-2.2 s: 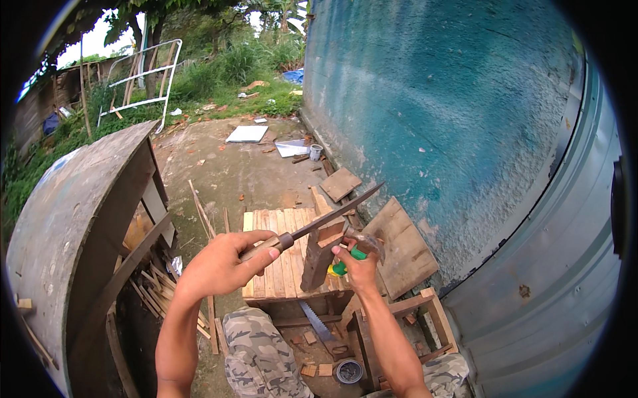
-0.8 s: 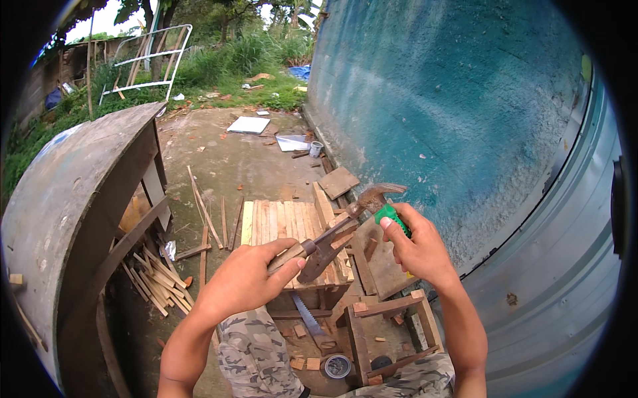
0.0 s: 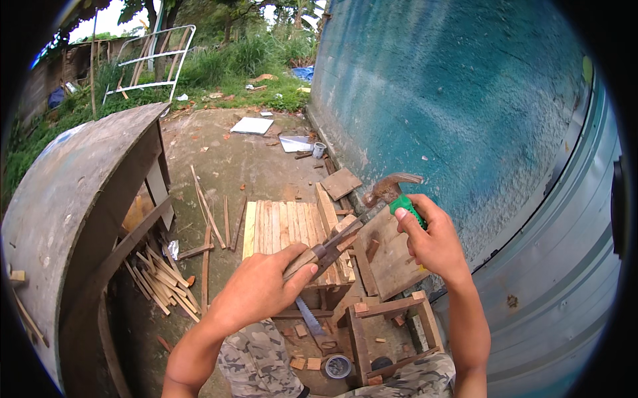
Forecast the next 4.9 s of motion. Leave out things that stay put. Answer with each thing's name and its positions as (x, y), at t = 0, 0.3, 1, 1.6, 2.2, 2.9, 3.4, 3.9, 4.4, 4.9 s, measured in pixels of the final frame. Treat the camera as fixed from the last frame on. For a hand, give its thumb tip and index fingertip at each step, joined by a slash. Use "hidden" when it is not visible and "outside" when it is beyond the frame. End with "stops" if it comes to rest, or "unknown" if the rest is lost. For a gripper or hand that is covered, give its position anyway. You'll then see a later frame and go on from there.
machete with wooden handle: (337, 238) (329, 238) (312, 223) (318, 218) (321, 223) (330, 216) (328, 220) (317, 222) (323, 216) (325, 212)
claw hammer with green handle: (405, 210) (456, 171) (371, 199) (403, 175) (390, 197) (427, 150) (399, 195) (371, 213) (346, 325) (350, 316)
dark wooden block with notched end: (330, 254) (327, 248) (320, 243) (319, 242) (323, 243) (329, 241) (328, 242) (326, 239) (328, 237) (327, 234)
left hand: (313, 270)/(303, 251) (309, 269)/(297, 250) (291, 254)/(281, 242) (293, 250)/(283, 243) (297, 250)/(287, 243) (301, 244)/(293, 240) (302, 245)/(292, 246) (295, 243)/(286, 243) (298, 245)/(287, 236) (302, 247)/(301, 243)
right hand: (405, 205)/(404, 200) (444, 174)/(435, 166) (372, 194)/(376, 191) (393, 181)/(394, 185) (391, 183)/(399, 196) (407, 176)/(407, 169) (392, 210)/(393, 210) (368, 223)/(373, 222) (318, 340)/(321, 344) (304, 329)/(307, 330)

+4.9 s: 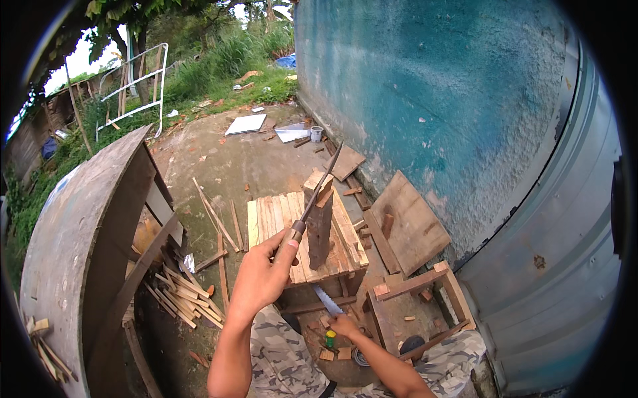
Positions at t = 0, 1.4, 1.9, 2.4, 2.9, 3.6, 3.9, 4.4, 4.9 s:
machete with wooden handle: (312, 200) (336, 274) (332, 288) (324, 280) (345, 261) (309, 249) (334, 249) (325, 254) (325, 249)
dark wooden block with notched end: (319, 223) (301, 276) (303, 278) (307, 276) (302, 263) (292, 244) (305, 257) (317, 268) (316, 267)
left hand: (293, 243)/(295, 237) (317, 275)/(304, 253) (324, 274)/(308, 249) (328, 272)/(311, 247) (323, 265)/(306, 244) (318, 256)/(303, 244) (325, 265)/(314, 248) (327, 271)/(314, 248) (331, 270)/(314, 248)
right hand: (327, 321)/(331, 320) (328, 343)/(334, 345) (333, 355)/(342, 355) (334, 348)/(340, 343) (339, 341)/(344, 340) (320, 322)/(329, 328) (331, 328)/(338, 333) stops

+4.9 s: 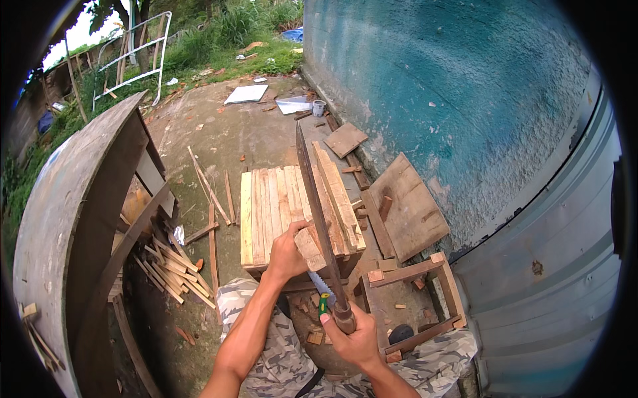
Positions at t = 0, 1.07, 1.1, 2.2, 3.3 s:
machete with wooden handle: (322, 231) (323, 236) (323, 236) (324, 223) (320, 245)
left hand: (326, 253)/(310, 227) (323, 255)/(309, 227) (323, 255)/(309, 227) (323, 249)/(308, 216) (407, 218)/(440, 157)
right hand: (323, 318)/(333, 320) (324, 320)/(333, 320) (324, 320)/(333, 321) (325, 310)/(334, 308) (317, 294)/(324, 288)

